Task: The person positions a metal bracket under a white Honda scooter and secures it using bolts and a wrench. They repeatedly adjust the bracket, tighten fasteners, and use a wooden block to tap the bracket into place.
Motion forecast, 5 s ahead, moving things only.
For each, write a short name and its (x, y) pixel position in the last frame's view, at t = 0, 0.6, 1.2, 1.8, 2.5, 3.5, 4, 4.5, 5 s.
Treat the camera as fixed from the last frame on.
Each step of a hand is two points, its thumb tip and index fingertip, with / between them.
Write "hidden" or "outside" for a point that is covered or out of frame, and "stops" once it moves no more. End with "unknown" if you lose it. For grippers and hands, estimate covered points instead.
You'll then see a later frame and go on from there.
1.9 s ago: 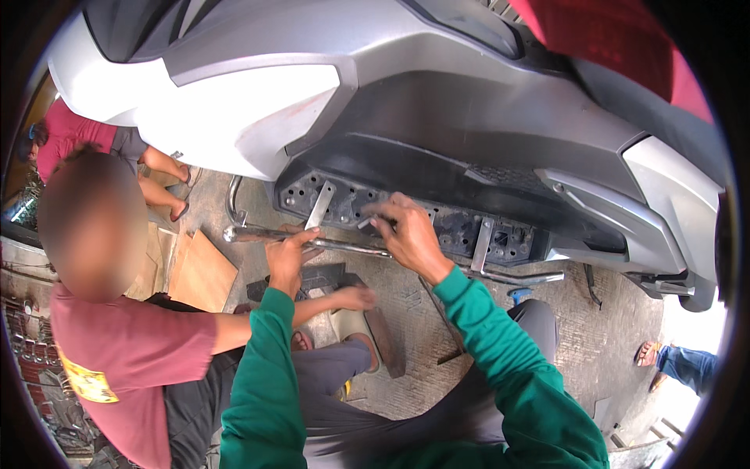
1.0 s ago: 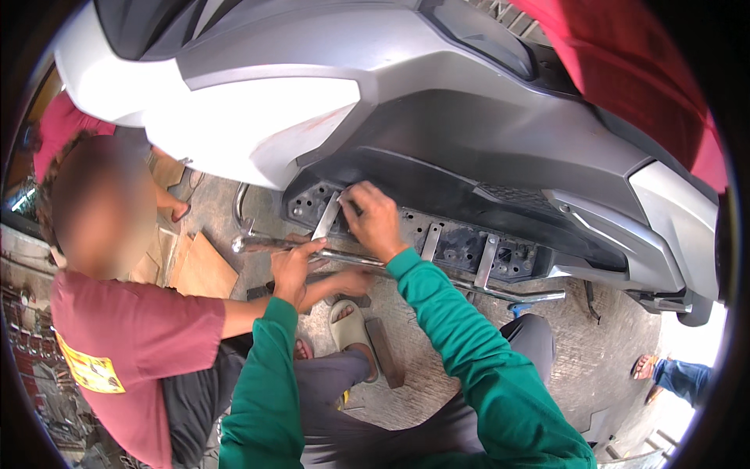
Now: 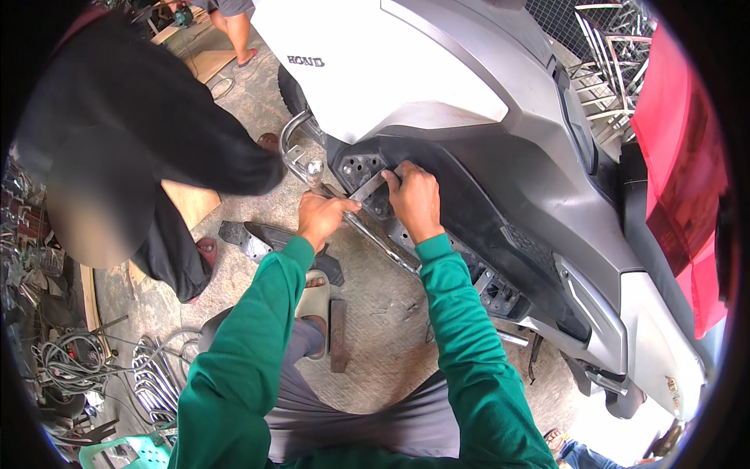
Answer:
left hand: (357, 206)/(351, 204) (358, 205)/(352, 203) (357, 203)/(350, 204) (360, 203)/(351, 205) (357, 204)/(347, 208) (361, 205)/(352, 207) (361, 202)/(352, 202) (358, 199)/(352, 198) (359, 199)/(345, 184)
right hand: (388, 174)/(399, 175) (386, 173)/(399, 178) (387, 178)/(397, 178) (385, 168)/(396, 181) (388, 176)/(399, 181) (387, 179)/(398, 180) (387, 183)/(401, 173) (489, 274)/(503, 277) (486, 271)/(492, 272)

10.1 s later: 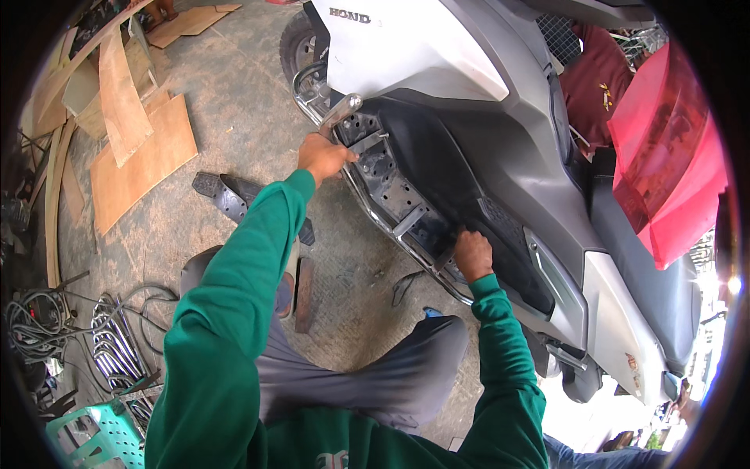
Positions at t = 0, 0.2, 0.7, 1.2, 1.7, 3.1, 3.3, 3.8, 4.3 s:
right hand: (459, 238)/(462, 244) (459, 240)/(463, 245) (459, 240)/(461, 243) (457, 240)/(463, 245) (461, 243)/(464, 240) (456, 242)/(464, 236) (459, 242)/(465, 238) (463, 241)/(465, 233) (377, 295)/(381, 290)

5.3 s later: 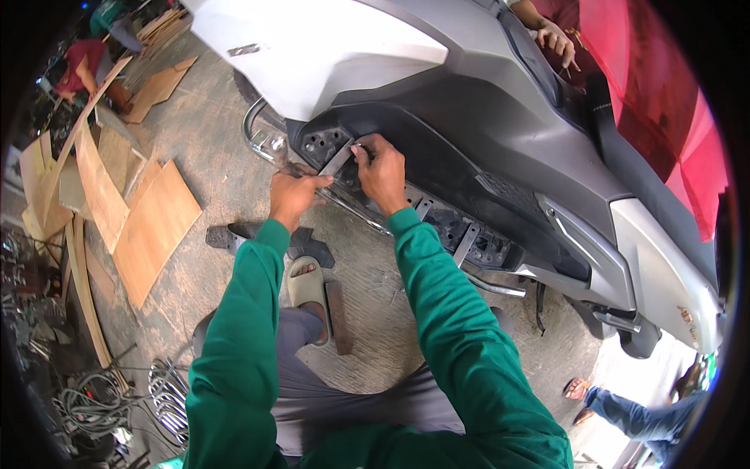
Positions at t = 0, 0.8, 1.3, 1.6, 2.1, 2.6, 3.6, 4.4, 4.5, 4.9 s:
chrome tubular guard bracket with mounting tabs: (369, 219) (361, 221) (352, 218) (349, 214) (364, 218) (374, 225) (377, 227) (384, 229) (380, 227) (372, 222)
left hand: (330, 178)/(319, 173) (316, 189)/(307, 188) (313, 190)/(304, 187) (315, 187)/(307, 185) (329, 187)/(320, 187) (340, 182)/(332, 187) (338, 183)/(329, 184) (337, 182)/(326, 174) (337, 183)/(326, 178) (323, 183)/(315, 182)
right hand: (355, 148)/(361, 142) (360, 158)/(362, 155) (353, 157)/(358, 152) (349, 156)/(354, 150) (359, 157)/(361, 151) (364, 152)/(368, 149) (358, 146)/(370, 151) (361, 146)/(376, 152) (362, 148)/(376, 154) (347, 151)/(358, 162)

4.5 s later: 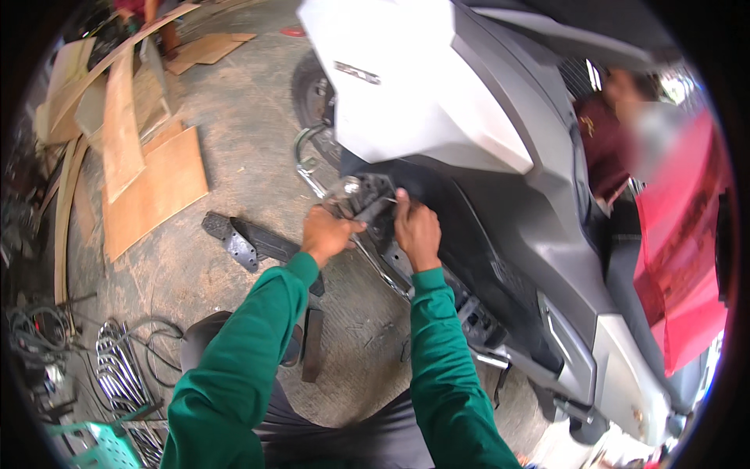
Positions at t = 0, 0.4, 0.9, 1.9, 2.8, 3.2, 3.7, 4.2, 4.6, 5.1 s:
left hand: (363, 224)/(352, 215) (351, 220)/(341, 215) (349, 220)/(341, 214) (358, 223)/(350, 219) (348, 219)/(341, 215) (348, 219)/(342, 214) (348, 219)/(341, 214) (351, 220)/(344, 215) (354, 221)/(348, 216) (357, 222)/(350, 217)
right hand: (396, 199)/(406, 208) (384, 198)/(388, 210) (388, 195)/(392, 202) (393, 197)/(399, 206) (389, 193)/(394, 202) (387, 194)/(394, 202) (386, 196)/(391, 204) (384, 196)/(391, 201) (387, 197)/(395, 203) (388, 196)/(395, 207)

